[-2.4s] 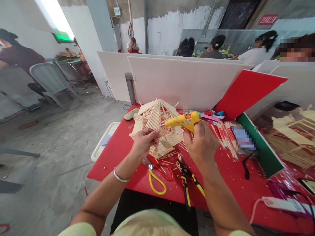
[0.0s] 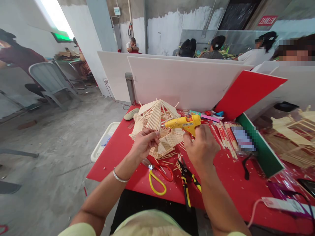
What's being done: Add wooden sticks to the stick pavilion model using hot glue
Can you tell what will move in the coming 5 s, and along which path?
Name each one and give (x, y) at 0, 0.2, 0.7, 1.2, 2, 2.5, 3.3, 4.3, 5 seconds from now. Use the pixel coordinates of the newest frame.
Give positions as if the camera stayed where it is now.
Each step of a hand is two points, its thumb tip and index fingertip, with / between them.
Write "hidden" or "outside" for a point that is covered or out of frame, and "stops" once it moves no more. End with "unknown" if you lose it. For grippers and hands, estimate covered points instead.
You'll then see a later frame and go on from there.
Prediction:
yellow hot glue gun: (187, 123) (187, 122) (186, 122) (185, 125) (185, 125) (185, 125) (207, 147) (226, 181) (226, 181)
thin wooden stick: (158, 132) (159, 132) (158, 132) (159, 132) (159, 132) (159, 132) (161, 161) (179, 178) (167, 174)
left hand: (161, 133)/(157, 134) (161, 133)/(157, 134) (160, 133)/(157, 134) (160, 133)/(157, 134) (161, 135)/(158, 135) (159, 134)/(157, 134) (160, 159)/(154, 173) (183, 180)/(181, 181) (169, 175)/(171, 177)
right hand: (189, 132)/(194, 126) (189, 131)/(193, 126) (189, 131)/(193, 125) (189, 133)/(192, 128) (189, 133)/(191, 127) (189, 134)/(191, 129) (203, 155)/(209, 160) (190, 157)/(188, 157) (182, 166)/(180, 161)

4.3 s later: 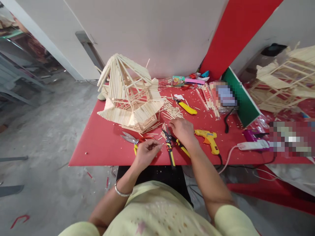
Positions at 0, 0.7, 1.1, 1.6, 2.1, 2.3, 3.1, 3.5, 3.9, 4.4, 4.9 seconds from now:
black and yellow snips: (171, 144) (171, 144) (171, 144) (170, 144) (173, 141) (172, 140) (174, 146) (174, 146) (174, 146) (175, 141) (177, 146)
thin wooden stick: (159, 145) (150, 145) (149, 145) (151, 145) (145, 145) (145, 145) (146, 145) (147, 139) (146, 141) (150, 143) (151, 143)
left hand: (162, 145)/(162, 147) (152, 145)/(155, 145) (151, 146)/(154, 146) (152, 145)/(154, 146) (147, 144)/(149, 145) (147, 145)/(149, 146) (148, 145)/(150, 146) (147, 140)/(148, 139) (143, 142)/(145, 142) (150, 144)/(151, 144) (152, 144)/(152, 143)
right hand: (171, 124)/(171, 124) (165, 134)/(163, 130) (166, 135)/(164, 132) (167, 148)/(172, 136) (171, 141)/(172, 134) (171, 139)/(171, 138) (164, 136)/(162, 135) (152, 144)/(147, 139) (152, 149)/(149, 142) (171, 155)/(185, 141) (175, 154)/(180, 140)

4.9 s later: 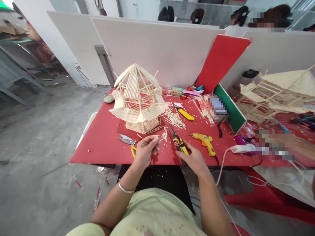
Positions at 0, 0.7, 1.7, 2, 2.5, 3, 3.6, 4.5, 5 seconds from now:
black and yellow snips: (179, 144) (164, 149) (162, 152) (165, 155) (165, 151) (164, 152) (166, 149) (163, 151) (162, 152)
thin wooden stick: (157, 138) (154, 137) (151, 143) (156, 146) (152, 141) (151, 141) (152, 138) (149, 140) (150, 140)
left hand: (159, 138)/(158, 139) (157, 139)/(158, 141) (153, 144)/(156, 150) (158, 145)/(161, 149) (155, 143)/(158, 144) (153, 143)/(157, 144) (151, 138)/(153, 139) (154, 141)/(153, 141) (154, 142)/(154, 142)
right hand: (178, 151)/(181, 140) (167, 164)/(171, 142) (165, 166)/(167, 145) (166, 166)/(167, 149) (167, 163)/(172, 143) (168, 165)/(169, 145) (168, 161)/(174, 143) (166, 164)/(171, 144) (165, 164)/(170, 144)

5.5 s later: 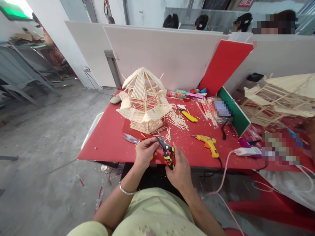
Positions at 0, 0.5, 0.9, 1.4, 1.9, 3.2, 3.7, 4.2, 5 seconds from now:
black and yellow snips: (167, 151) (173, 147) (178, 143) stops
scissors with red and yellow handles: (138, 142) (138, 142) (138, 142) (138, 142) hidden (150, 151) (149, 152) (153, 149) (150, 150)
thin wooden stick: (156, 140) (157, 140) (159, 138) (164, 139) (141, 136) (129, 142) (129, 143) (130, 141) (159, 138)
left hand: (161, 142)/(160, 140) (159, 141)/(158, 136) (160, 139)/(159, 139) (164, 140)/(162, 140) (143, 139)/(143, 137) (133, 142)/(133, 142) (132, 143)/(131, 142) (131, 140)/(131, 140) (157, 139)/(158, 138)
right hand: (169, 164)/(174, 144) (173, 158)/(181, 142) (190, 143)/(196, 137) (188, 144)/(189, 138) unknown

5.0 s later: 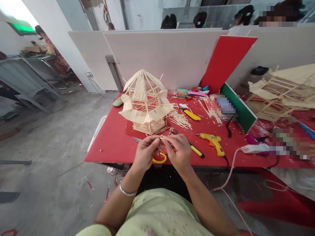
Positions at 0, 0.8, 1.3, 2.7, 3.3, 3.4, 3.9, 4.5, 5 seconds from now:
yellow hot glue gun: (213, 140) (211, 139) (213, 118) (173, 97) (172, 99) (172, 99) (171, 99) (171, 98) (170, 97)
thin wooden stick: (161, 138) (170, 135) (148, 112) (148, 101) stops
left hand: (159, 140)/(161, 138) (172, 137)/(169, 135) (150, 113)/(149, 115) (147, 101)/(146, 103) (148, 100)/(146, 103) stops
right hand: (165, 142)/(163, 138) (214, 145)/(217, 141) (211, 130)/(212, 125) (168, 103)/(177, 98) (168, 104)/(176, 99) (168, 105)/(176, 99) (168, 104)/(176, 99) (168, 103)/(176, 97) (166, 101)/(174, 98)

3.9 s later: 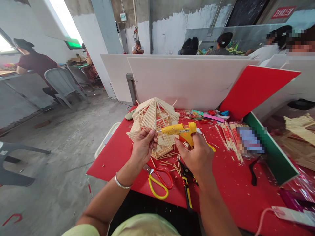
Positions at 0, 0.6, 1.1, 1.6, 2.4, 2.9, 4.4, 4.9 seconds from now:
yellow hot glue gun: (182, 130) (182, 130) (180, 128) (180, 127) (180, 128) (179, 128) (177, 127) (173, 127)
right hand: (177, 140)/(187, 134) (177, 139)/(187, 133) (175, 136)/(185, 132) (175, 136)/(185, 132) (174, 136)/(185, 133) (174, 136)/(185, 133) (172, 136)/(183, 132) (170, 136)/(180, 133)

